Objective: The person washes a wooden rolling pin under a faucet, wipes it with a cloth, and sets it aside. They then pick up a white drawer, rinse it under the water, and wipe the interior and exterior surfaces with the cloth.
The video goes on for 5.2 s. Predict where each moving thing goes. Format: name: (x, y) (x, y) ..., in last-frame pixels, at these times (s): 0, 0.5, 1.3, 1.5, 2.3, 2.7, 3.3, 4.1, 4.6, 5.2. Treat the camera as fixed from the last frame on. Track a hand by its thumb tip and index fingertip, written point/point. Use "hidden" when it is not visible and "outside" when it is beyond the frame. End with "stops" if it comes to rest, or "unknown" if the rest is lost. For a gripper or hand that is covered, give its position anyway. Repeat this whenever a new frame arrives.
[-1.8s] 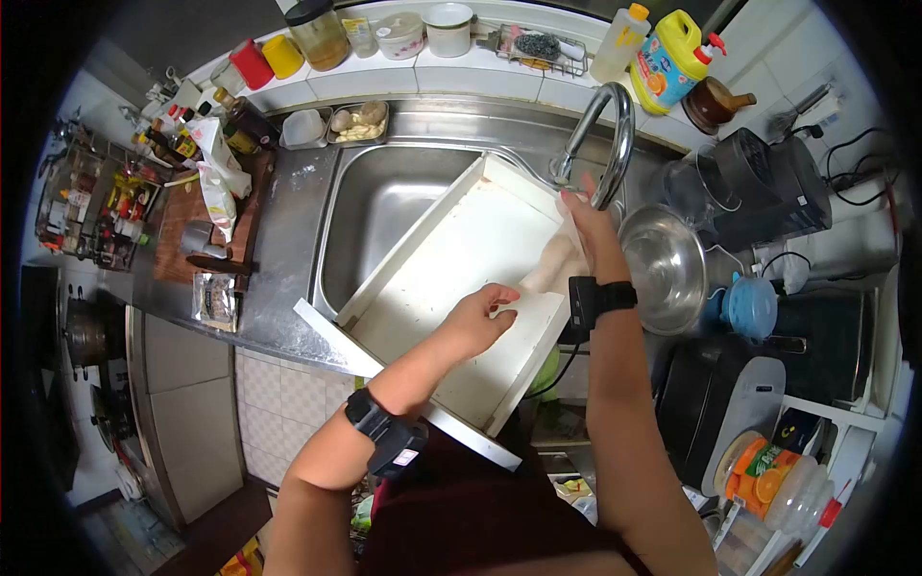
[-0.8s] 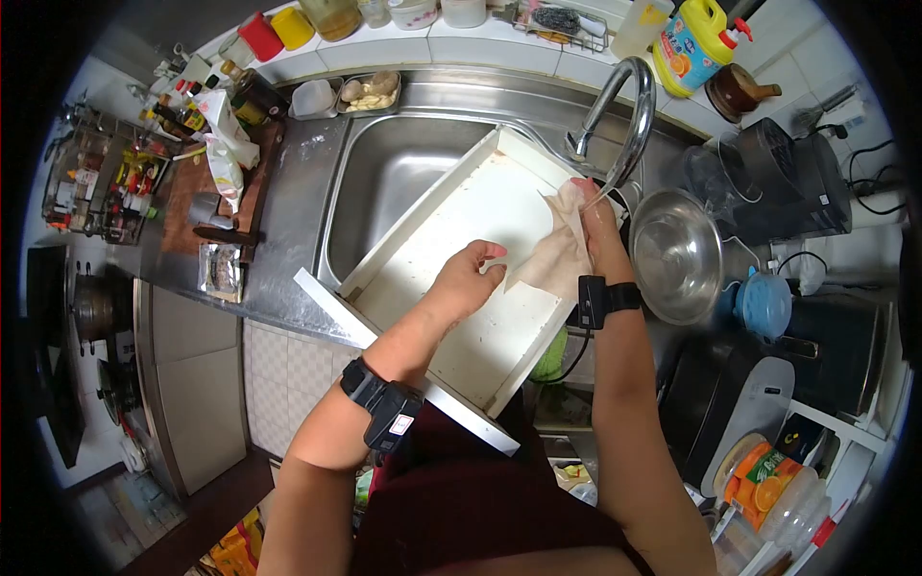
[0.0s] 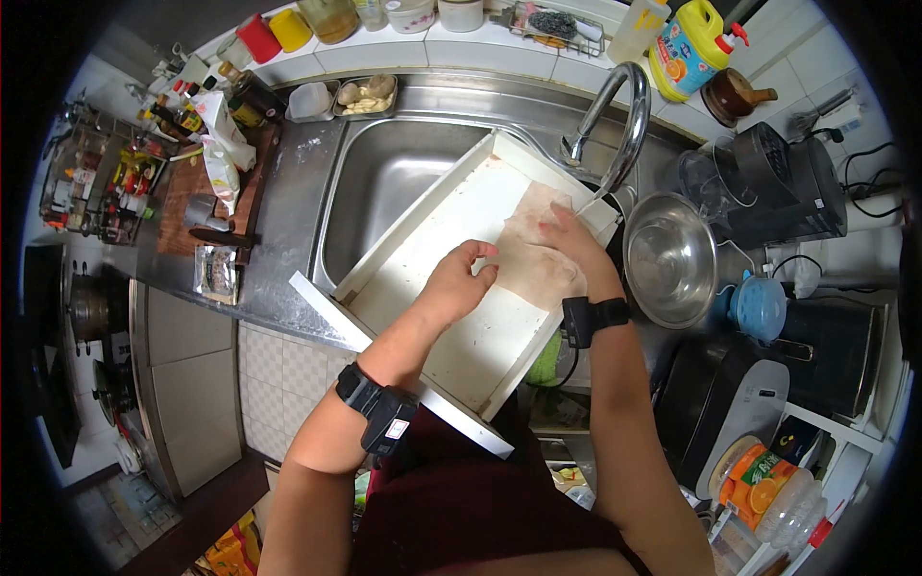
white drawer: (455, 279) (455, 279) (455, 279) (455, 279) (487, 289) (483, 282) (476, 274) stops
beige cloth: (533, 248) (503, 271) (510, 259) (527, 238) (468, 250) (447, 252) (552, 227) (495, 177) (414, 260) (485, 310)
left hand: (495, 268)/(490, 252) (493, 266)/(493, 250) (486, 260)/(488, 246) (483, 258)/(485, 244) (434, 233)/(440, 221) (410, 224)/(417, 214) (413, 222)/(421, 215) (412, 222)/(418, 213) (390, 211)/(397, 202) (389, 214)/(396, 202)
right hand: (539, 224)/(548, 206) (515, 296)/(498, 254) (516, 293)/(508, 248) (534, 264)/(529, 240) (474, 296)/(462, 266) (457, 286)/(438, 281) (564, 211)/(559, 200) (457, 207)/(471, 185) (422, 294)/(408, 290) (507, 320)/(504, 323)

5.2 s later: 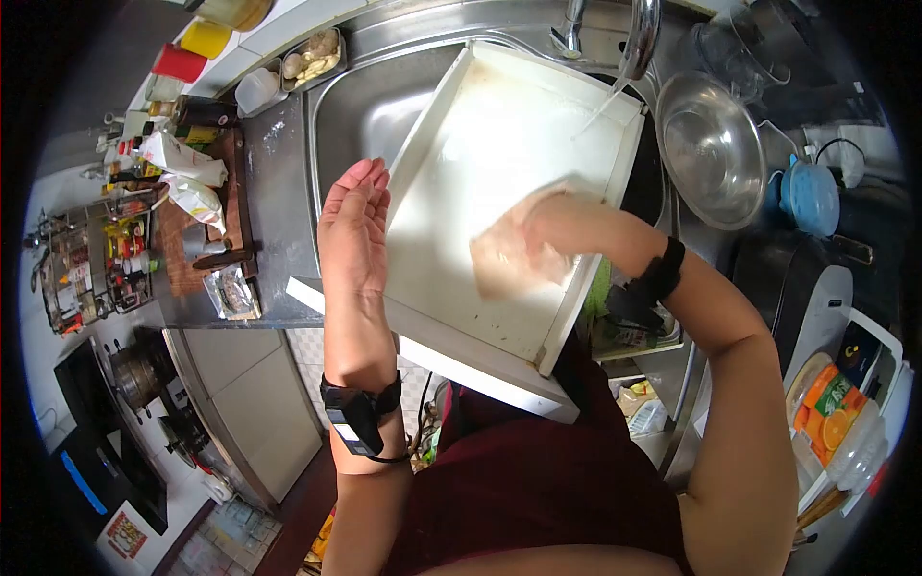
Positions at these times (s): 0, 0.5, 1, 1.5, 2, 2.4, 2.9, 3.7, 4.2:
beige cloth: (516, 248) (424, 222) (427, 222) (548, 129) (552, 137) (551, 135) (518, 264) (560, 171) (549, 125)
left hand: (362, 180)/(368, 164) (357, 178)/(362, 165) (359, 181)/(365, 169) (356, 179)/(363, 165) (364, 178)/(371, 165) (517, 180)/(509, 155) (488, 164)/(477, 141) stops
right hand: (544, 253)/(540, 257) (415, 258)/(403, 230) (463, 241)/(443, 248) (565, 130)/(559, 110) (564, 113)/(555, 119) (552, 125)/(550, 121) (490, 240)/(471, 232) (576, 169)/(581, 162) (545, 165)/(552, 124)

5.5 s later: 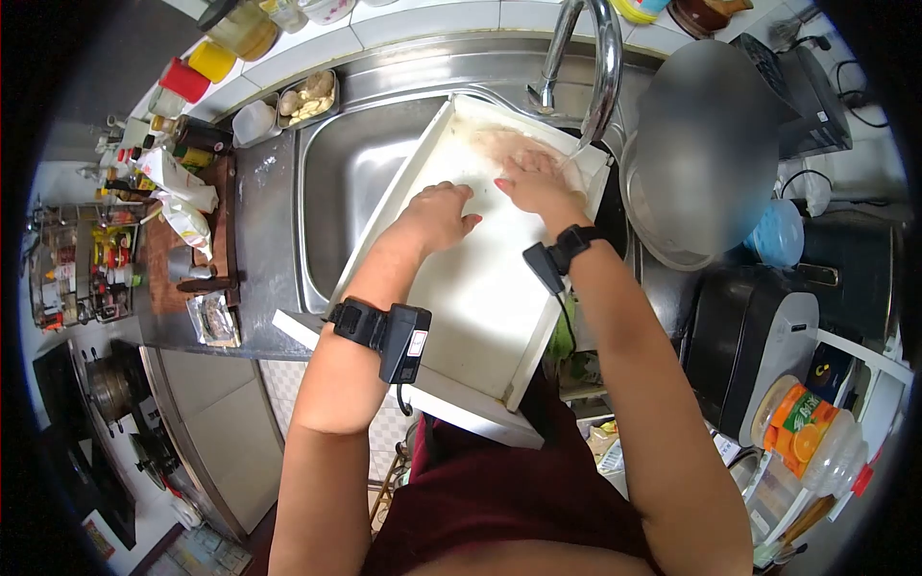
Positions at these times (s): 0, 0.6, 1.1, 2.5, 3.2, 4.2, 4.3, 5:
white drawer: (473, 262) (472, 259) (470, 259) (472, 256) (469, 252) (454, 255) stops
beige cloth: (521, 156) (483, 147) (527, 179) (562, 151) (511, 124) (541, 139) (537, 136) (537, 175)
left hand: (476, 218)/(467, 194) (457, 204)/(466, 193) (455, 203)/(463, 190) (457, 204)/(462, 191) (453, 192)/(460, 179) (439, 186)/(446, 172) (436, 191)/(447, 174) (447, 196)/(452, 183)
right hand: (500, 181)/(510, 157) (436, 174)/(445, 155) (506, 208)/(519, 184) (572, 156)/(576, 141) (491, 131)/(498, 114) (533, 145)/(541, 128) (527, 137)/(533, 121) (532, 184)/(540, 178)

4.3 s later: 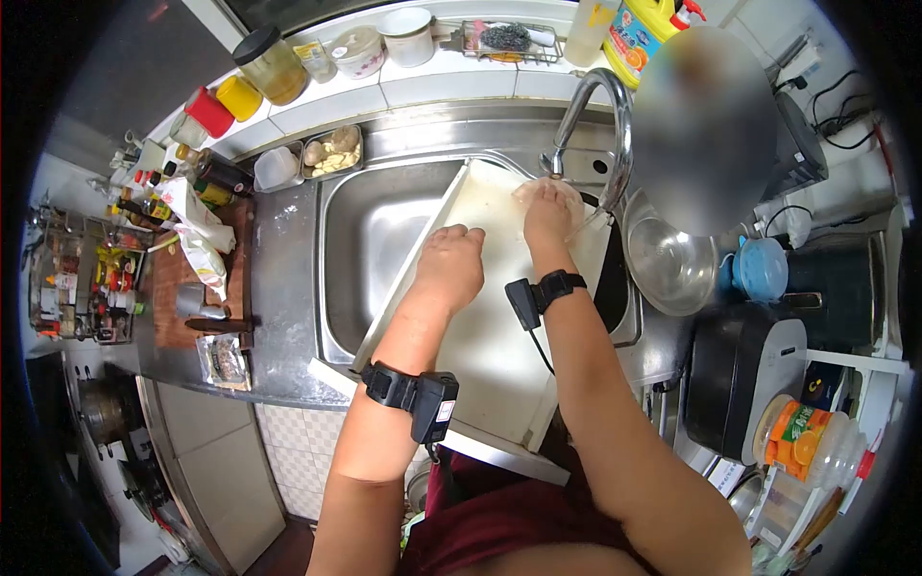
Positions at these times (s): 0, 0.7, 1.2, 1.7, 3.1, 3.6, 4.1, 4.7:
white drawer: (483, 312) (485, 313) (482, 311) (480, 313) (496, 319) (506, 325) (507, 324) (495, 319)
beige cloth: (547, 200) (546, 236) (459, 203) (450, 204) (435, 281) (437, 321) (440, 363) (509, 224)
left hand: (468, 253)/(477, 237) (477, 257)/(480, 246) (469, 256)/(467, 246) (461, 255)/(465, 244) (430, 235)/(427, 230) (427, 245)/(429, 241) (428, 254)/(432, 249) (414, 256)/(416, 253)
right hand: (538, 201)/(543, 186) (542, 245)/(549, 239) (473, 185)/(472, 164) (446, 223)/(433, 217) (421, 280)/(420, 247) (397, 382)/(362, 369) (442, 381)/(434, 372) (485, 239)/(482, 218)

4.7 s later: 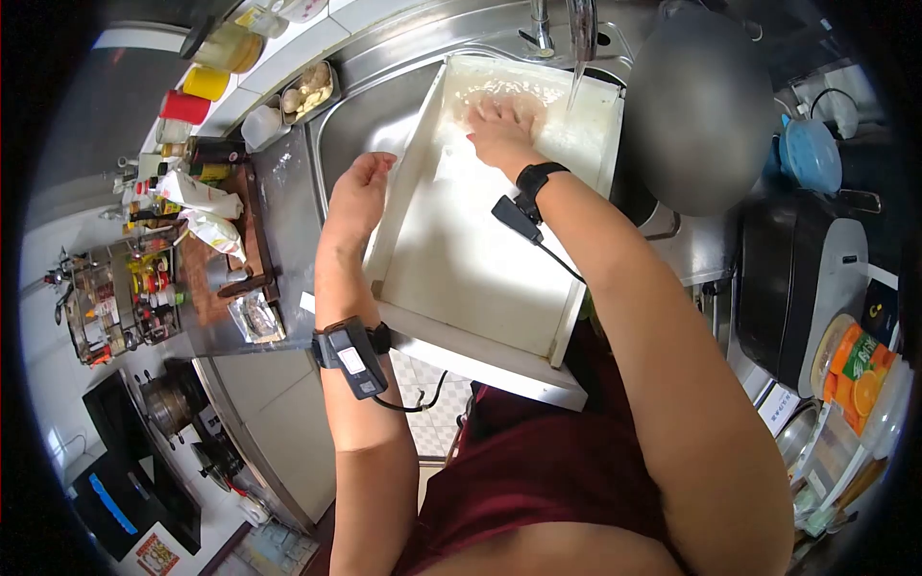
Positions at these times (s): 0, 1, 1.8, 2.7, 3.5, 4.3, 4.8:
beige cloth: (504, 112) (419, 259) (532, 261) (548, 137) (509, 338) (526, 213) (532, 148)
left hand: (384, 165)/(390, 162) (400, 159)/(405, 157) (472, 150)/(472, 143) (486, 168)/(487, 162) (479, 164)/(479, 155) stops
right hand: (479, 133)/(473, 112) (414, 303)/(409, 310) (557, 308)/(553, 310) (529, 163)/(522, 124) (518, 345)/(490, 344) (405, 320)/(408, 331) (516, 184)/(496, 151)

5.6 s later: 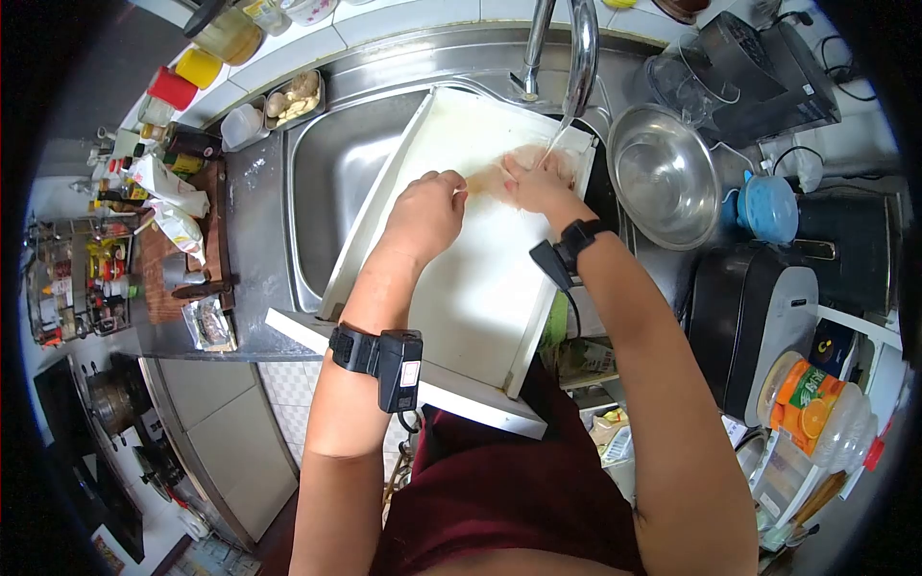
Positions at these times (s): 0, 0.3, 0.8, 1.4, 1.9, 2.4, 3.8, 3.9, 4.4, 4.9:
white drawer: (458, 251) (460, 250) (461, 248) (460, 264) (446, 299) (423, 308) (446, 267) (447, 258) (441, 242) (454, 250)
beige cloth: (519, 171) (510, 201) (557, 183) (543, 236) (509, 326) (496, 358) (495, 206) (493, 173) (469, 140) (451, 160)
left hand: (458, 196)/(458, 189) (462, 197)/(461, 187) (464, 200)/(463, 191) (487, 216)/(483, 210) (482, 275)/(481, 261) (375, 300)/(373, 283) (464, 207)/(453, 189) (467, 207)/(459, 191) (448, 194)/(442, 177) (452, 193)/(446, 181)
right hand: (507, 186)/(507, 159) (524, 197)/(516, 184) (569, 182)/(579, 157) (547, 251)/(560, 224) (518, 349)/(523, 337) (485, 397)/(491, 386) (475, 231)/(463, 194) (476, 207)/(466, 175) (436, 170)/(443, 144) (405, 247)/(396, 229)

